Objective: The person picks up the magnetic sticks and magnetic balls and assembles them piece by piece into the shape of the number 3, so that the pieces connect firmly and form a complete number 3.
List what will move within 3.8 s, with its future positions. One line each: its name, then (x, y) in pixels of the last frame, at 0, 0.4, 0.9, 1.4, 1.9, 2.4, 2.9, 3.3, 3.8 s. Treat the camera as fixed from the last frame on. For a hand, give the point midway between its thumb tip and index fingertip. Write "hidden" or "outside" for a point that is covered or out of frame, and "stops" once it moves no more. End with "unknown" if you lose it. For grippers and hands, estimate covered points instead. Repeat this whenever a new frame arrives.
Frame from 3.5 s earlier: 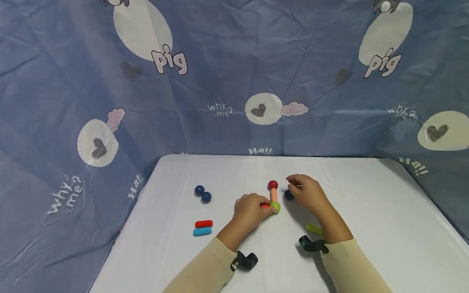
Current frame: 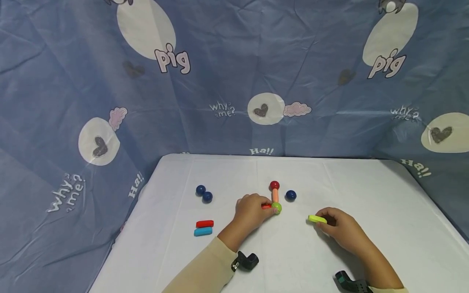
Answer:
lime green magnetic stick: (317, 219) (315, 217) (314, 210) (307, 193) (296, 180) (289, 179) (281, 176) (280, 176) (275, 174)
right hand: (311, 222) (310, 220) (308, 212) (302, 192) (292, 179) (285, 179) (277, 174) (275, 172) (268, 171)

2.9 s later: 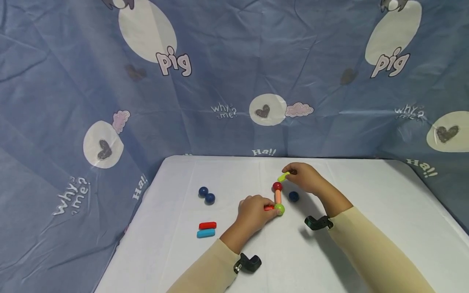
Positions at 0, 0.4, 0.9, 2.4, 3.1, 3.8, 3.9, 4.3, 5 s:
dark blue magnetic ball: (294, 196) (294, 196) (294, 196) (294, 196) (294, 196) (294, 196) (294, 195) (295, 194) (293, 180)
right hand: (279, 175) (278, 173) (271, 172) (271, 172) (279, 180) (285, 195) (285, 196) (286, 195) (287, 179)

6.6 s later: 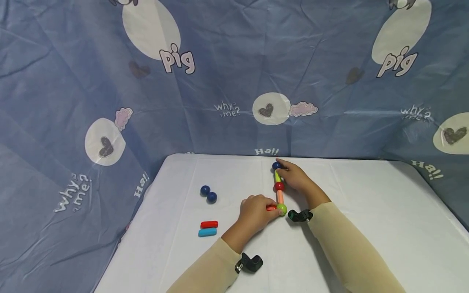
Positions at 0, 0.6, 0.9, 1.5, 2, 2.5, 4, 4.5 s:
red magnetic stick: (210, 224) (210, 224) (210, 224) (210, 224) (210, 224) (210, 224) (211, 225) (216, 217)
left hand: (276, 209) (275, 209) (276, 210) (268, 204) (227, 206) (206, 216) (205, 225) (212, 218)

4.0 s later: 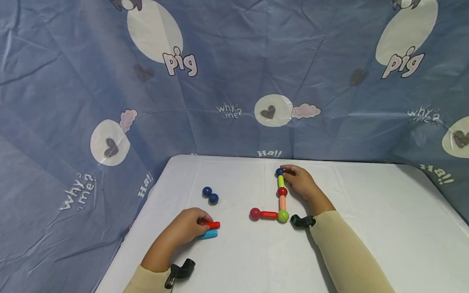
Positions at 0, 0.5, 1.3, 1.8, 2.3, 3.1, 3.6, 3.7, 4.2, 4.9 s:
red magnetic stick: (212, 225) (217, 218) (237, 200) (249, 190) (252, 183) (263, 175) (268, 173) stops
left hand: (206, 226) (213, 219) (231, 202) (243, 191) (248, 184) (257, 176) (263, 173) (263, 173) (262, 170) (246, 178)

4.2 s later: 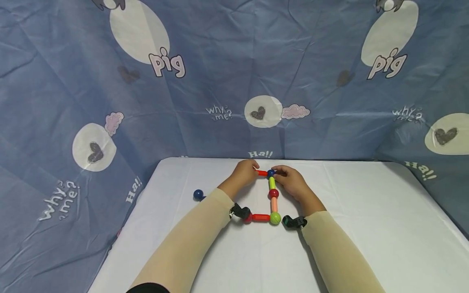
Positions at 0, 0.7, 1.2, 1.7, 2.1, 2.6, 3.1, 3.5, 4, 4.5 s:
dark blue magnetic ball: (205, 202) (205, 202) (205, 202) (205, 202) (205, 202) (205, 202) (208, 203) (212, 203) (224, 199) (232, 189)
left hand: (253, 171) (238, 180) (217, 194) (201, 192) (201, 195) (202, 198) (206, 201) (209, 201) (221, 197) (228, 188)

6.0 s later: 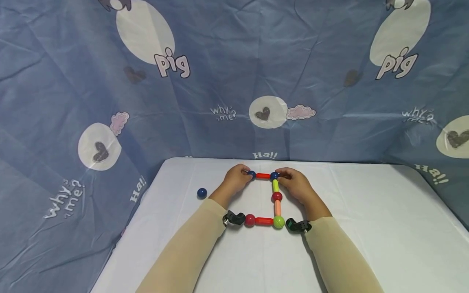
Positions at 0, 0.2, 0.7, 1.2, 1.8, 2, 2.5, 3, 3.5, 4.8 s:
left hand: (246, 174) (246, 174) (246, 174) (246, 174) (244, 173) (240, 174) (236, 199) (219, 222) (194, 232) (196, 242)
right hand: (272, 175) (272, 175) (274, 184) (272, 195) stops

